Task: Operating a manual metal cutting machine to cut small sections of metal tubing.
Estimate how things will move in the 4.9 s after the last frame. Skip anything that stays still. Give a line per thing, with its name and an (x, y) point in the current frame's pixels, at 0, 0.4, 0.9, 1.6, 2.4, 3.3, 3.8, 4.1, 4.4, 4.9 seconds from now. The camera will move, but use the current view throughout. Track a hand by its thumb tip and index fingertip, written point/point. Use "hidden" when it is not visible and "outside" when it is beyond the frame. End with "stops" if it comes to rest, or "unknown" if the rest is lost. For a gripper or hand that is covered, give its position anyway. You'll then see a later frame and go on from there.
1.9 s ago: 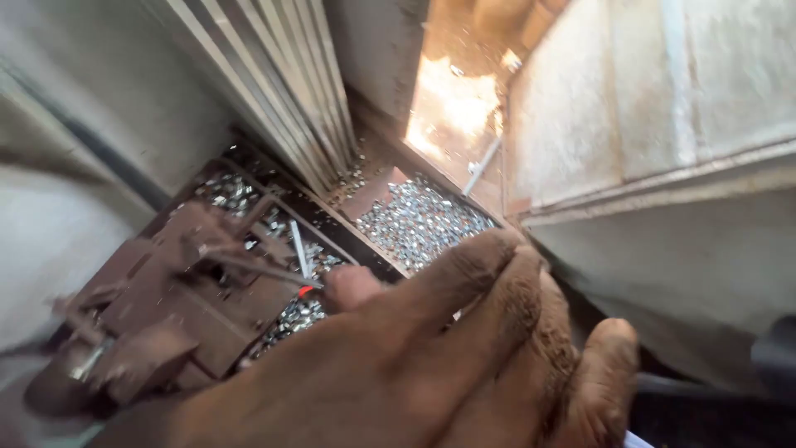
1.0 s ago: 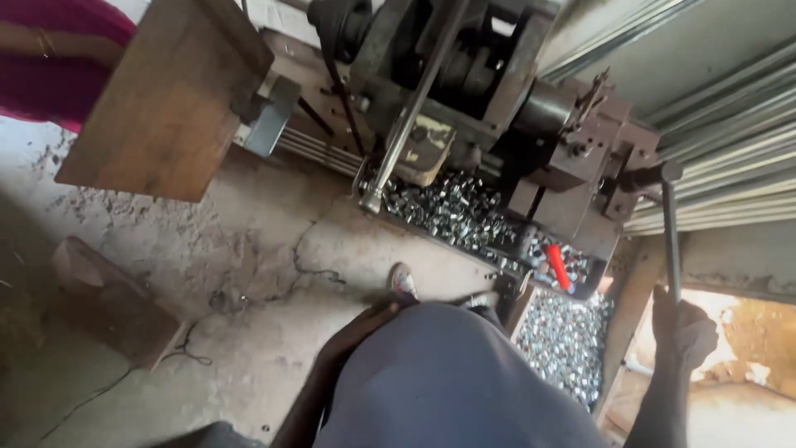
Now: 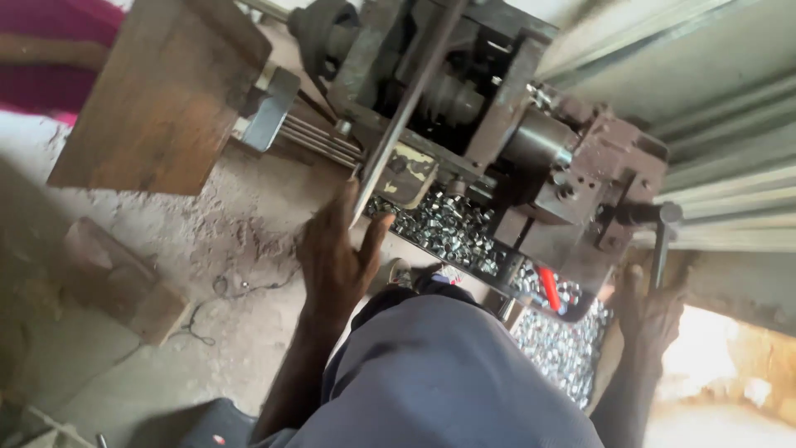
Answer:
long steel lever with red thread: (408, 102) (431, 92) (441, 82) (415, 48) (458, 42) (375, 31) (206, 99) stops
short angled steel lever: (660, 255) (669, 238) (676, 228) (679, 216) (685, 233) (645, 211) (648, 213) (650, 214) (656, 208) (660, 215)
left hand: (385, 218)/(351, 181) (364, 184)/(371, 184) (359, 182)/(373, 188) (346, 168)/(354, 169) (391, 202)/(388, 173) (317, 151)/(309, 137) (225, 172)/(124, 154) (209, 186)/(122, 157) (237, 177)/(163, 142) (98, 123)/outside
right hand: (632, 273)/(691, 273) (681, 201)/(673, 201) (675, 195)/(675, 198) (678, 186)/(680, 195) (698, 193)/(708, 196) (638, 177)/(661, 192) (629, 183)/(644, 184) (635, 183)/(652, 191) (643, 182)/(662, 190) (644, 187)/(657, 198)

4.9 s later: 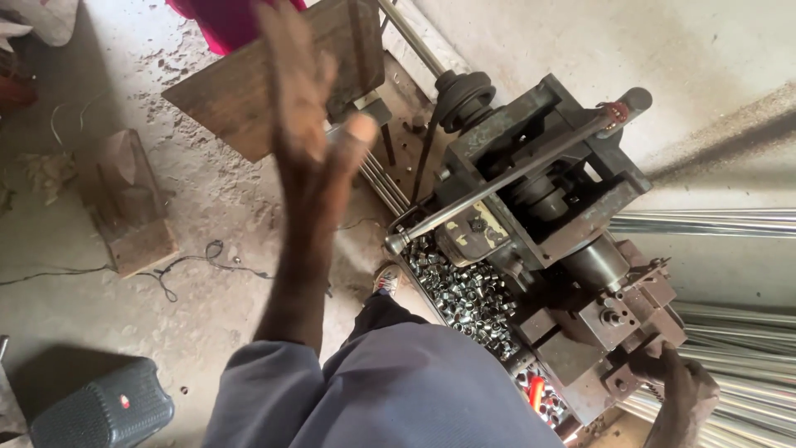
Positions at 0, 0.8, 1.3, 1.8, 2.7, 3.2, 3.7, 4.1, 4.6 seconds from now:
left hand: (351, 118)/(261, 34) (379, 153)/(298, 110) (368, 160)/(298, 120) (351, 160)/(288, 126) (488, 240)/(489, 211) outside/(510, 437) outside/(524, 439) outside/(505, 421) (397, 312)/(401, 310)
right hand: (667, 347)/(671, 361) (677, 347)/(730, 373) (694, 346)/(752, 382) (697, 340)/(748, 371) (676, 346)/(670, 354) (689, 348)/(669, 354) (690, 349)/(668, 355) (685, 353)/(667, 359) (678, 371)/(670, 366)

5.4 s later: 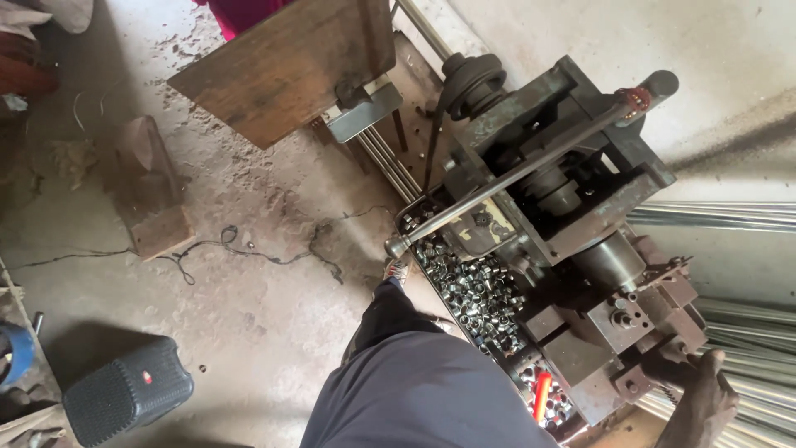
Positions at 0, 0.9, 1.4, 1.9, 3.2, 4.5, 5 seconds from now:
long steel lever with red thread: (514, 174) (515, 168) (527, 175) (542, 185) (538, 172) (503, 189) (503, 189)
short angled steel lever: (692, 386) (675, 386) (680, 384) (683, 389) (706, 369) outside outside
left hand: (347, 285)/(354, 283) (378, 227)/(383, 201) (433, 217)/(425, 191) (463, 244)/(469, 197) (459, 262)/(468, 194) (397, 12)/(408, 50) unknown
right hand: (709, 346)/(687, 347) (700, 359)/(691, 372) (706, 374)/(689, 366) (711, 373)/(717, 387) (724, 368)/(722, 359) outside outside

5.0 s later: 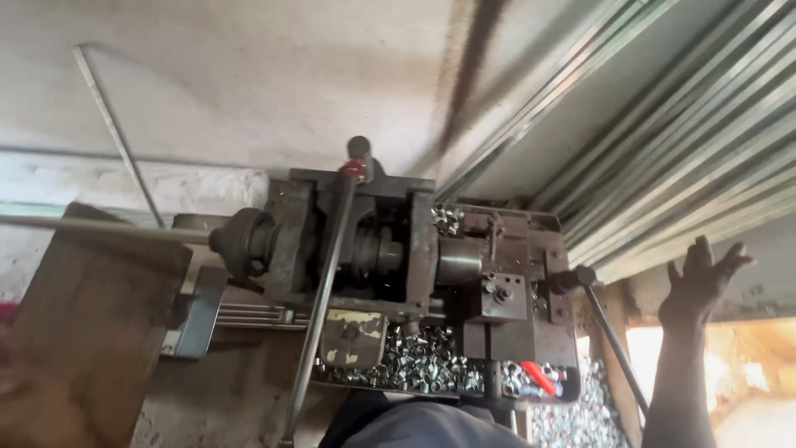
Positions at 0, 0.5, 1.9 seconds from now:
long steel lever with red thread: (321, 305) (321, 305) (283, 305)
right hand: (754, 271)/(743, 246) (741, 306)/(725, 281) (456, 406)/(460, 400)

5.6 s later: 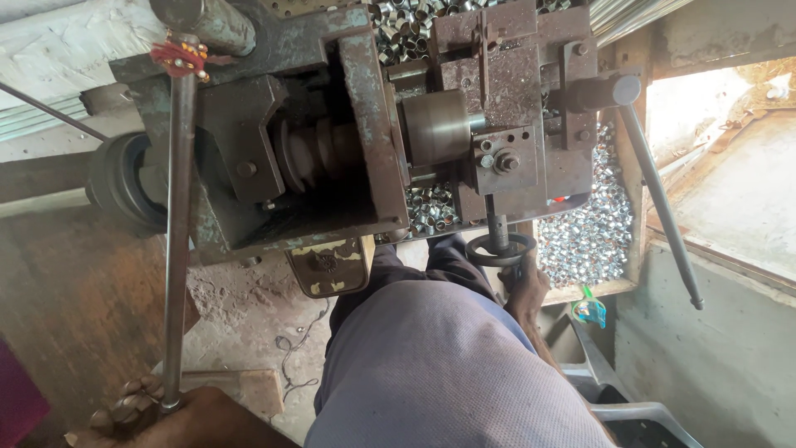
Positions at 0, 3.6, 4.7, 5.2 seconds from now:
left hand: (91, 444)/(109, 413) (95, 439)/(74, 429) (167, 394)/(114, 429) (132, 400)/(80, 424)
right hand: (533, 253)/(510, 261) (561, 249)/(526, 273) (484, 252)/(483, 251) (502, 263)/(496, 253)

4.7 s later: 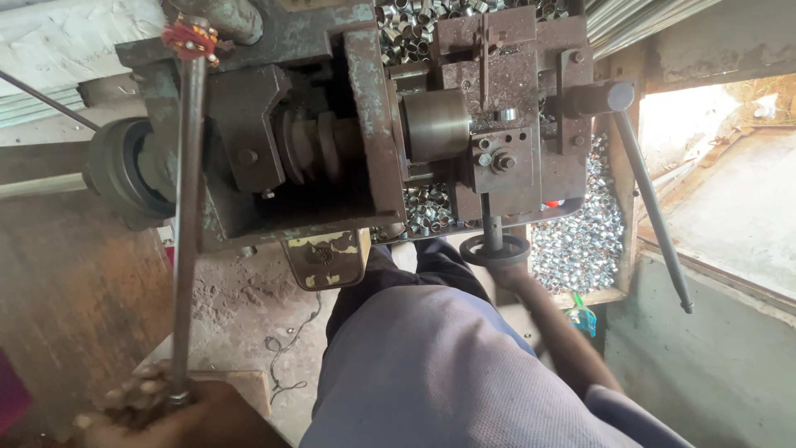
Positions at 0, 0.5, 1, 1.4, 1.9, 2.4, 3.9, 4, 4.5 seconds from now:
left hand: (156, 387)/(101, 420) (120, 392)/(66, 414) unknown
right hand: (475, 257)/(474, 256) (493, 269)/(487, 259) (521, 251)/(499, 266) (552, 246)/(519, 274) (485, 257)/(482, 256) (484, 255)/(476, 246) (507, 252)/(497, 265) (475, 255)/(476, 255) (476, 267)/(470, 256)

